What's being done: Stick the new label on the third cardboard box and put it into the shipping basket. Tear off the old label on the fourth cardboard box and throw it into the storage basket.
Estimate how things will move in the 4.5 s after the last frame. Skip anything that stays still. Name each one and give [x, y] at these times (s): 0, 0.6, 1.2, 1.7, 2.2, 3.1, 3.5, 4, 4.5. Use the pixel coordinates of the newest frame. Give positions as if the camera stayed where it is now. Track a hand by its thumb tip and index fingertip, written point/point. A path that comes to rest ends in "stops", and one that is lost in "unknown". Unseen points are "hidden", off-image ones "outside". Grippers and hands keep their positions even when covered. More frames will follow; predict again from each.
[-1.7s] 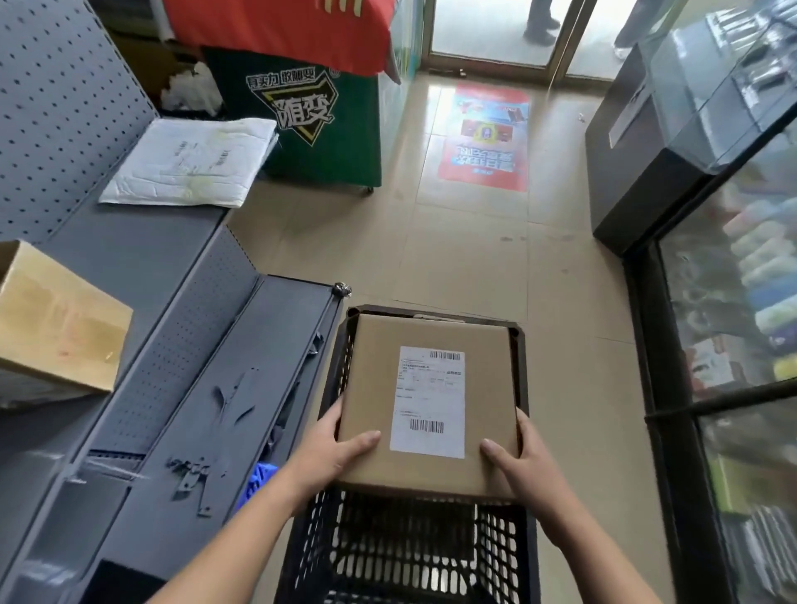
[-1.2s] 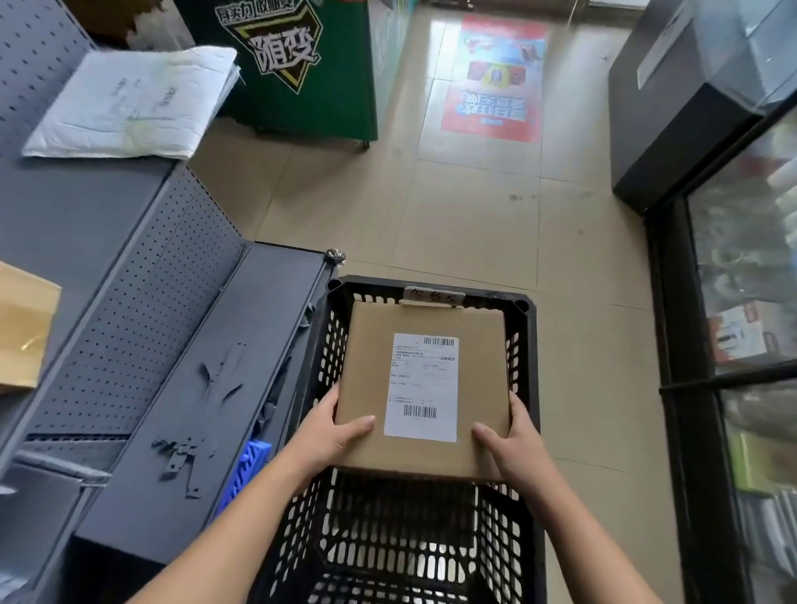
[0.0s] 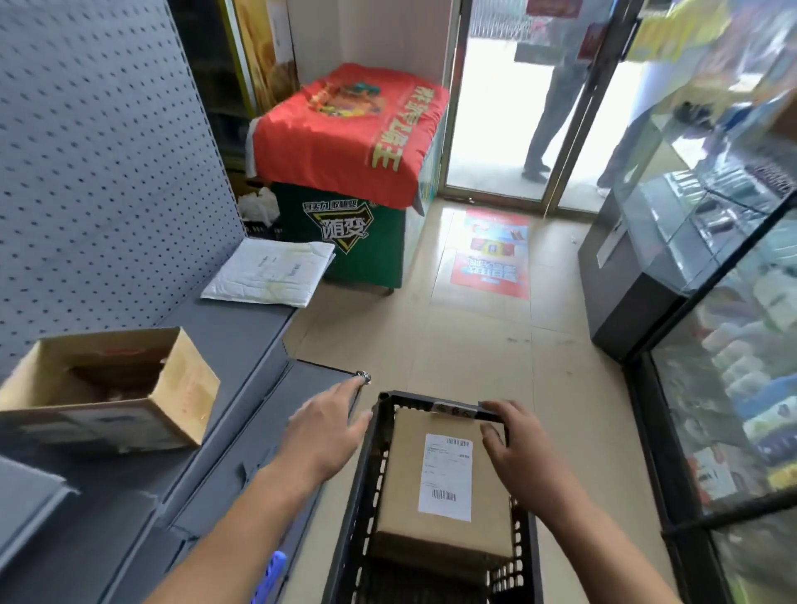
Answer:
left hand: [370, 404]/[364, 370] outside unknown
right hand: [483, 426]/[477, 402] [196, 449]/[175, 416] unknown

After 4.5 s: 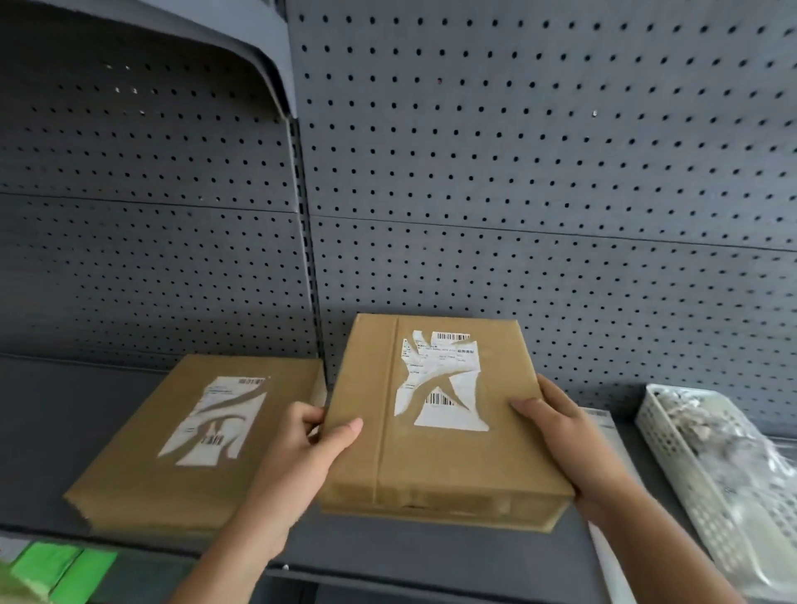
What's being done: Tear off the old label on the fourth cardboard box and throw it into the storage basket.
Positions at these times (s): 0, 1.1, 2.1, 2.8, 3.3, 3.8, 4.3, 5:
cardboard box with torn label: [442, 413] [464, 471] stops
torn white label scrap: [427, 354] [454, 416] [446, 410] stops
torn white label scrap with print: [453, 345] [476, 410] hidden hidden hidden hidden hidden hidden
left hand: [359, 417]/[337, 422] [398, 484]/[370, 454] [426, 424]/[427, 404] [427, 423]/[429, 410] stops
right hand: [516, 399]/[509, 376] [531, 458]/[535, 434] [475, 405]/[462, 399] [453, 395]/[446, 397] [456, 400]/[447, 403] [442, 389]/[442, 393] [443, 390]/[440, 393] [444, 400]/[439, 395]

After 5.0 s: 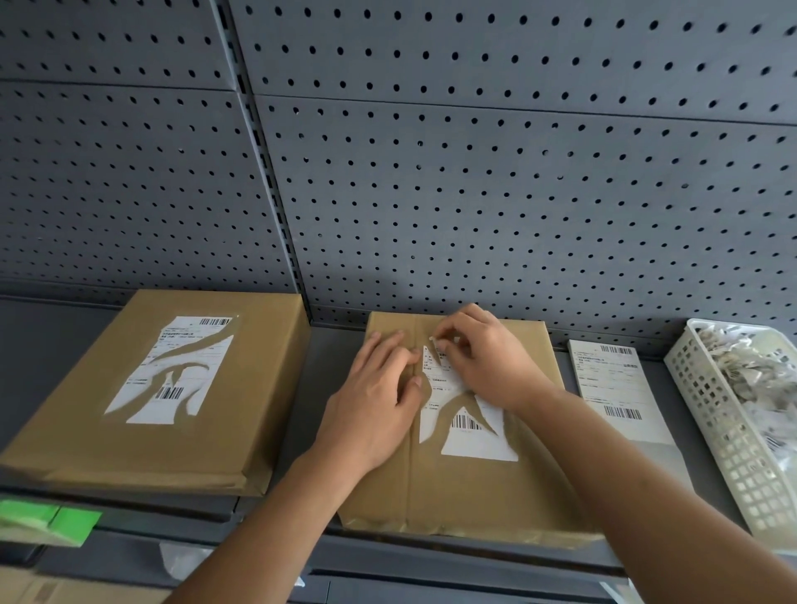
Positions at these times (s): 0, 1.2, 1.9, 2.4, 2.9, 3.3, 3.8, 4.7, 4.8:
torn white label scrap: [441, 355] [440, 349] [443, 342] [443, 345] [443, 346] [476, 352] [538, 345] [572, 359] [568, 370]
right hand: [442, 341]/[436, 336] [455, 337]/[440, 336] [458, 340]/[448, 332] [451, 342]/[443, 337] [448, 342]/[442, 335] [478, 354]/[471, 348] [549, 343]/[544, 335] [557, 364]/[569, 354] [563, 363]/[572, 362]

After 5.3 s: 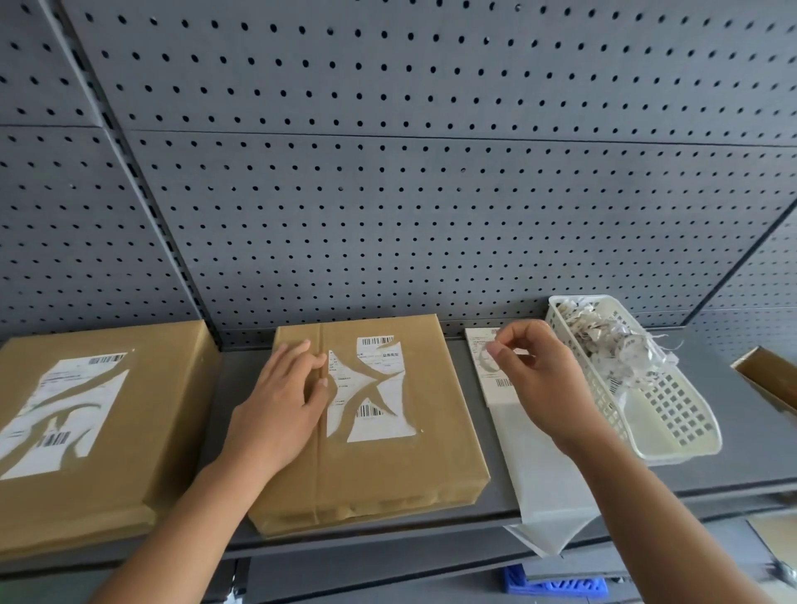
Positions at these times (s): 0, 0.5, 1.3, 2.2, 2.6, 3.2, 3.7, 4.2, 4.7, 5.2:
torn white label scrap: [491, 355] [623, 357] [633, 356] hidden hidden hidden hidden hidden hidden hidden
right hand: [492, 345]/[497, 349] [628, 355]/[627, 353] [647, 352]/[638, 349] [515, 331]/[504, 327] [423, 345]/[410, 343] [379, 334]/[359, 332] [386, 339]/[364, 338] [384, 337]/[363, 337] [386, 332]/[369, 329] [365, 332]/[360, 336]

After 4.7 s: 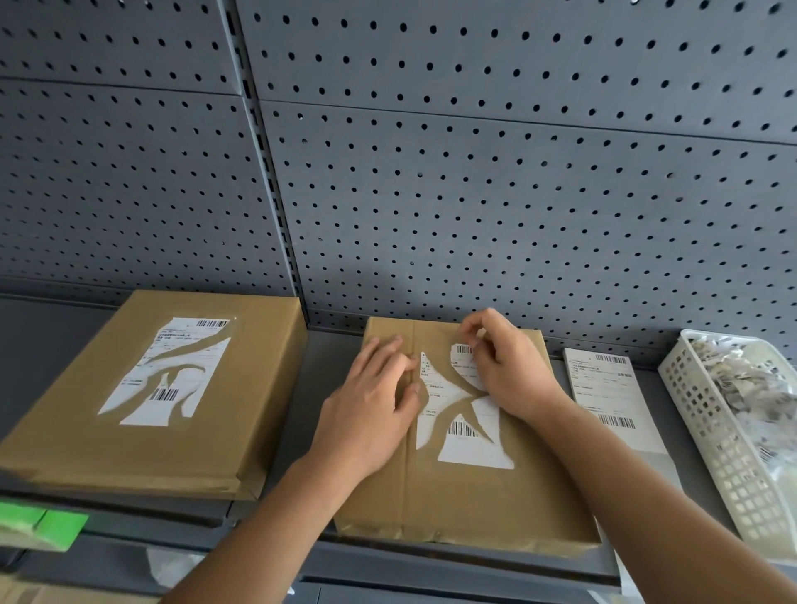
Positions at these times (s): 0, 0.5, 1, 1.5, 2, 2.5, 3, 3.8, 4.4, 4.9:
torn white label scrap with print: [463, 359] [463, 359] [463, 359] [467, 361] [511, 340] [466, 359] [458, 361] stops
right hand: [484, 343]/[466, 337] [460, 339]/[453, 342] [473, 339]/[468, 344] [481, 344]/[472, 347] [527, 330]/[521, 335] [479, 343]/[465, 345] [470, 344]/[458, 353] stops

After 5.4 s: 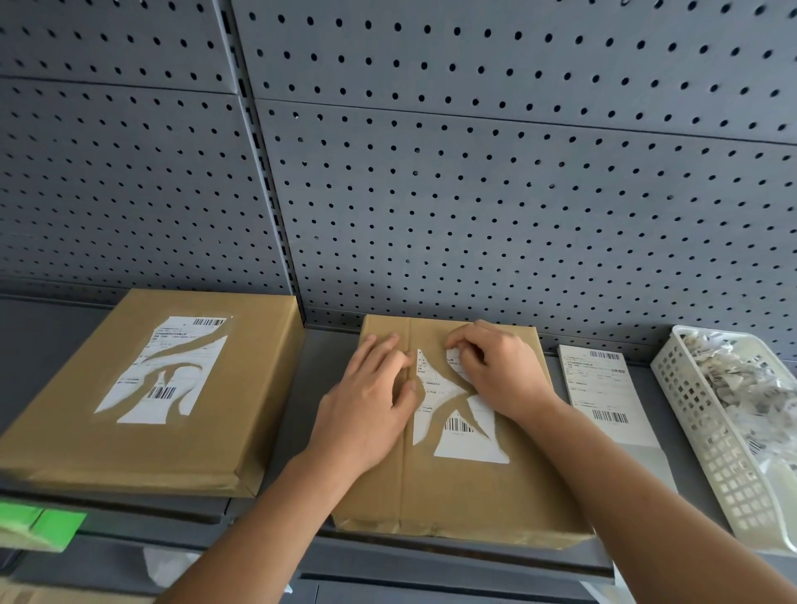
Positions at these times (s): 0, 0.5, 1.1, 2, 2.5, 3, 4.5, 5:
torn white label scrap with print: [455, 359] [455, 360] [455, 361] [454, 362] [463, 359] [471, 362] [626, 364] outside
right hand: [469, 344]/[450, 347] [467, 347]/[454, 353] [454, 351]/[448, 351] [453, 344]/[453, 349] [467, 344]/[461, 340] [478, 357]/[469, 360] [643, 362]/[650, 345] outside

